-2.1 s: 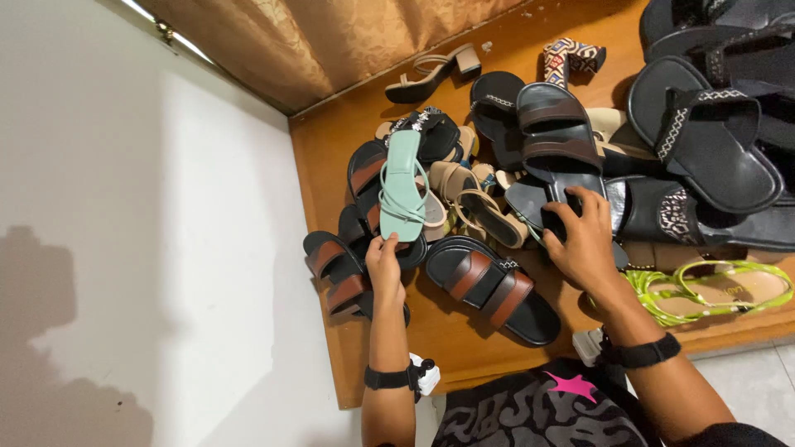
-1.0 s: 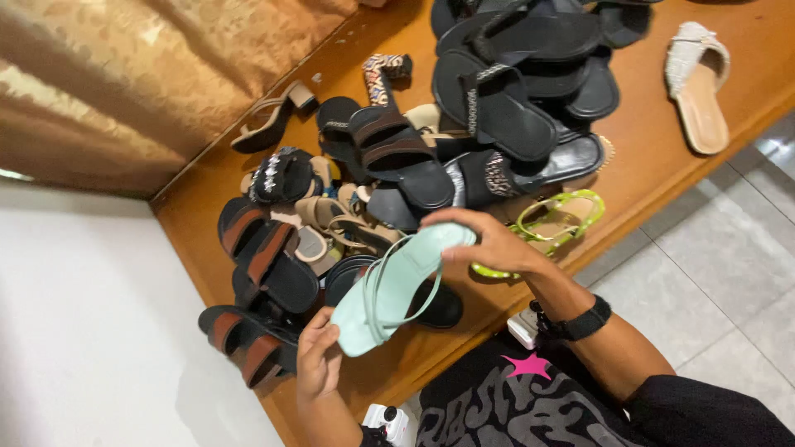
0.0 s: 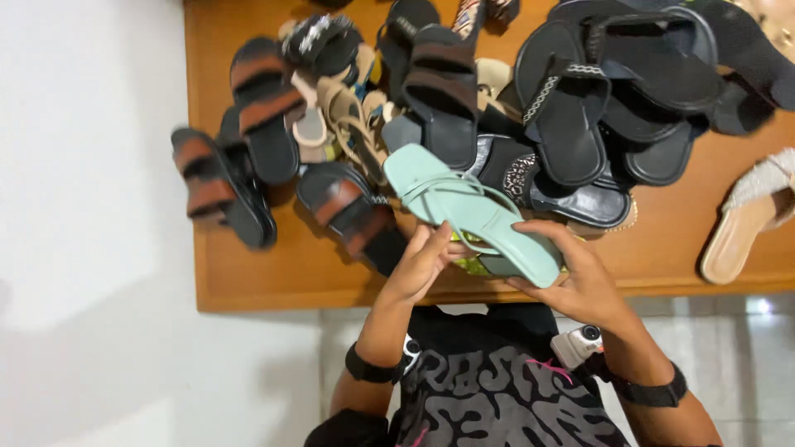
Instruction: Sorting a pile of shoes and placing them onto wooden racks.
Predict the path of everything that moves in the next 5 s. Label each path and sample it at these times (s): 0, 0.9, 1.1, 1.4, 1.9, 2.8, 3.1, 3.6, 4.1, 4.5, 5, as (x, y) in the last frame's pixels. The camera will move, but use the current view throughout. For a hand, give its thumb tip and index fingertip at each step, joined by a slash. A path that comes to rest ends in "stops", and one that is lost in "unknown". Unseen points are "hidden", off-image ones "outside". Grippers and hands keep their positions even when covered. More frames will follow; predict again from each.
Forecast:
mint green strappy heeled sandal: (472, 216) (492, 169) (498, 150) (496, 185) (420, 160) (420, 160) (420, 160) (420, 160) (416, 126) (408, 117) (307, 157)
mint green strappy heeled sandal: (404, 137) (404, 137) (421, 171) (451, 199) (434, 201) (438, 227) (429, 219) (392, 196) (374, 203) (367, 191) (386, 185)
left hand: (442, 224)/(450, 203) (415, 210)/(405, 195) (427, 204)/(405, 188) (447, 205)/(442, 210) (425, 217)/(431, 217) (418, 248)/(394, 221) (426, 239)/(425, 220) (390, 212)/(394, 207) (366, 209)/(398, 193) (361, 206)/(395, 177) (352, 170)/(390, 153)
right hand: (507, 287)/(513, 230) (556, 233)/(583, 190) (542, 210)/(567, 181) (544, 237)/(563, 204) (453, 271)/(454, 226) (475, 269)/(471, 242) (466, 251)/(458, 231) (489, 167)/(492, 145) (493, 172)/(496, 128) (528, 179)/(512, 126) (442, 186)/(410, 173)

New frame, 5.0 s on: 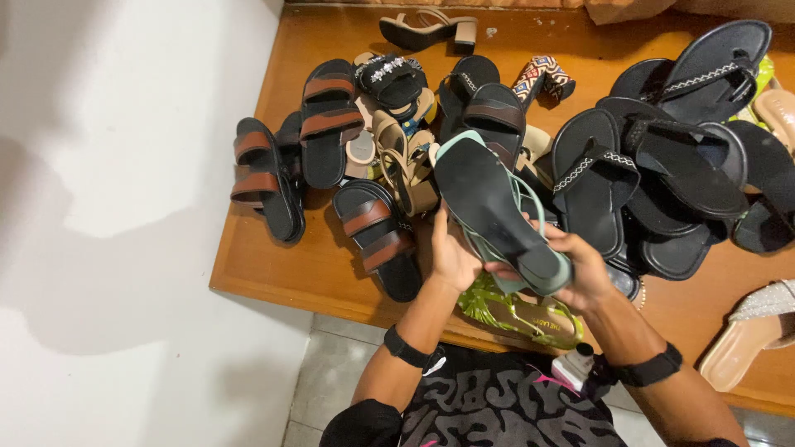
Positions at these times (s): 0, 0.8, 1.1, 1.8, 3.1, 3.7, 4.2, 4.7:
mint green strappy heeled sandal: (497, 214) (469, 201) (465, 198) (471, 209) (523, 237) (572, 246) (542, 328) (528, 279)
mint green strappy heeled sandal: (470, 223) (448, 211) (445, 205) (461, 229) (471, 212) (478, 230) (488, 221) (485, 225)
left hand: (440, 202)/(477, 192) (489, 214)/(477, 193) (488, 206)/(468, 184) (468, 199)/(450, 187) (461, 204)/(472, 189) (444, 200)/(495, 205) (470, 215)/(517, 233) (503, 272)/(499, 226)
right hand: (553, 246)/(510, 222) (540, 224)/(524, 229) (546, 229)/(527, 223) (590, 246)/(588, 226) (536, 289)/(555, 251) (666, 250)/(654, 221) (571, 215)/(543, 201) (531, 195)/(530, 169)

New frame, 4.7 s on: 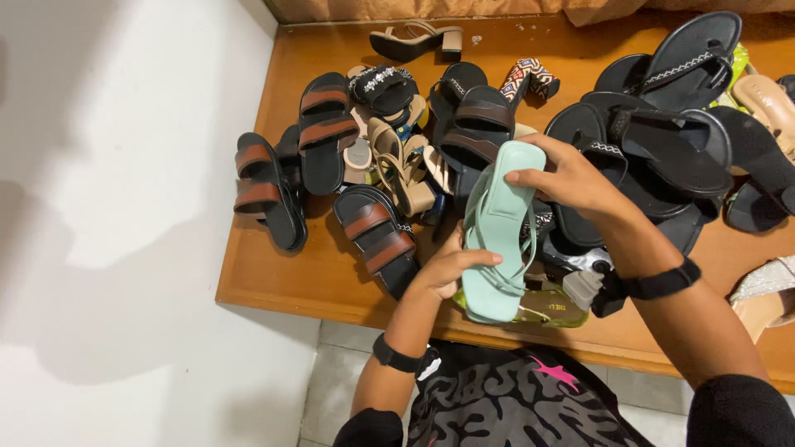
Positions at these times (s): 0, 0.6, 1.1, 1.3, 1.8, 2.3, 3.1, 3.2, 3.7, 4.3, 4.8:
mint green strappy heeled sandal: (503, 230) (532, 218) (559, 246) (596, 271) outside outside outside outside outside outside outside
mint green strappy heeled sandal: (475, 217) (493, 202) (522, 237) (551, 249) (739, 415) outside outside outside outside hidden hidden
left hand: (496, 257)/(489, 218) (523, 248)/(491, 208) (562, 274)/(549, 234) (596, 308)/(581, 259) outside outside outside outside outside outside outside
right hand: (511, 181)/(508, 160) (562, 235)/(563, 203) (571, 327)/(589, 279) (580, 346)/(605, 303) outside outside outside outside outside outside outside

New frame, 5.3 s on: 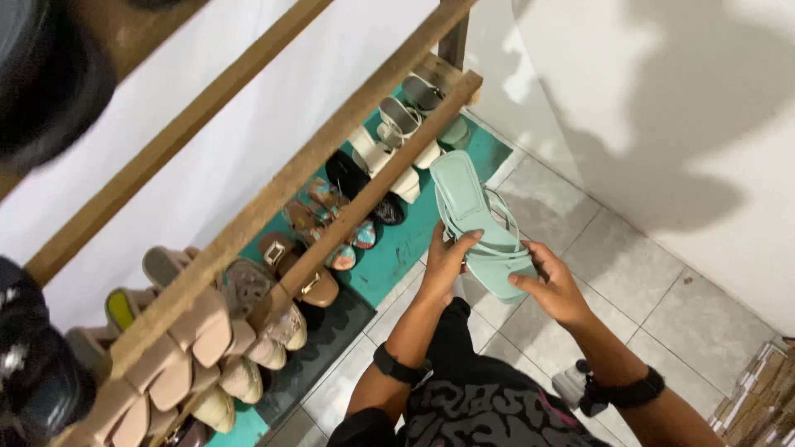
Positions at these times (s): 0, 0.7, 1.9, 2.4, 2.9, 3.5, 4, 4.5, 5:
mint green strappy heeled sandal: (481, 226) (438, 68) (443, 13) (449, 24) hidden hidden hidden hidden hidden
mint green strappy heeled sandal: (494, 214) (462, 113) (481, 51) (475, 46) hidden hidden hidden hidden hidden
left hand: (476, 233)/(452, 216) (439, 78)/(427, 83) (450, 43)/(445, 49) (459, 62)/(434, 72) (435, 251)/(424, 254) outside outside outside outside
right hand: (510, 277)/(512, 245) (467, 97)/(462, 83) (481, 18)/(470, 21) (515, 15)/outside (470, 129)/(464, 131) (398, 437)/(396, 437) outside outside outside

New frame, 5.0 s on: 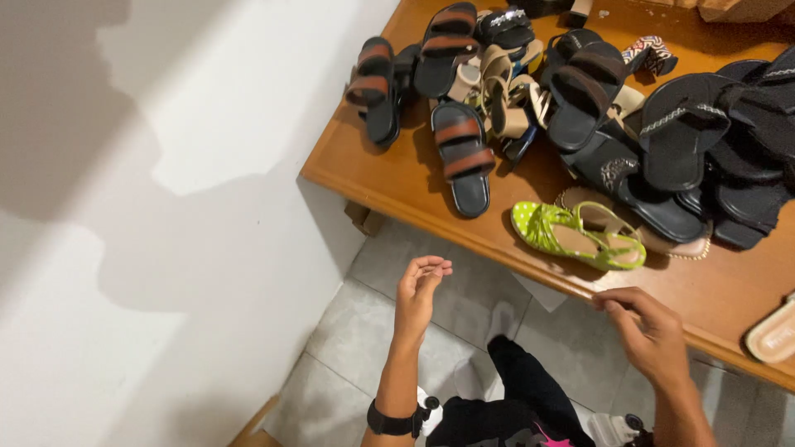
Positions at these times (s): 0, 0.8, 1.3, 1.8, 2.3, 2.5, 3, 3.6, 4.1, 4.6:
black slide with two brown straps: (445, 50) (419, 71) (401, 18) outside outside stops
left hand: (437, 270)/(443, 260) (404, 128)/(392, 138) (373, 88)/(372, 92) (360, 72)/(359, 80) (379, 96)/(379, 97) (391, 94)/(395, 96) (418, 74)/(401, 74) (427, 82)/(382, 77) (419, 86)/(385, 70) (406, 79)/(380, 65)
right hand: (610, 304)/(602, 297) (690, 164)/(680, 169) outside (467, 33)/(471, 38) (441, 59)/(460, 45) (447, 56)/(466, 41) outside (635, 10)/(605, 22) (637, 50)/(598, 51) (637, 75)/(606, 75)

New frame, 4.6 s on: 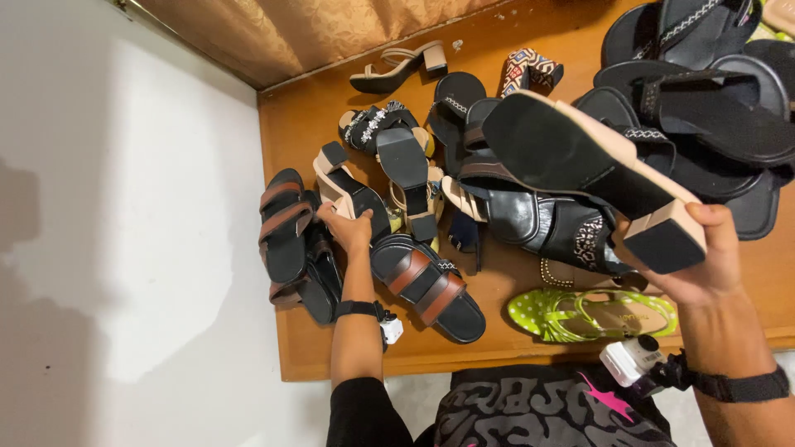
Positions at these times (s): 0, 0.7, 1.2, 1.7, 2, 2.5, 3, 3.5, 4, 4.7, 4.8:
beige block-heel mule: (590, 174) (546, 186) (525, 173) (491, 212) (502, 220) (544, 270) outside outside outside hidden hidden
beige block-heel mule: (350, 190) (366, 174) (445, 200) (481, 268) (466, 254) (522, 323) outside outside hidden hidden hidden
left hand: (370, 210)/(333, 207) (373, 203)/(361, 178) (447, 216)/(471, 209) (471, 254)/(477, 210) (479, 242)/(479, 207) (485, 263)/(498, 218) (594, 378)/(612, 324) outside outside outside outside
right hand: (697, 209)/(639, 195) (652, 231)/(593, 201) (570, 266)/(567, 200) (534, 285)/(534, 233) (532, 286)/(538, 237) (515, 317)/(530, 265) (611, 399)/(643, 355) outside outside outside outside

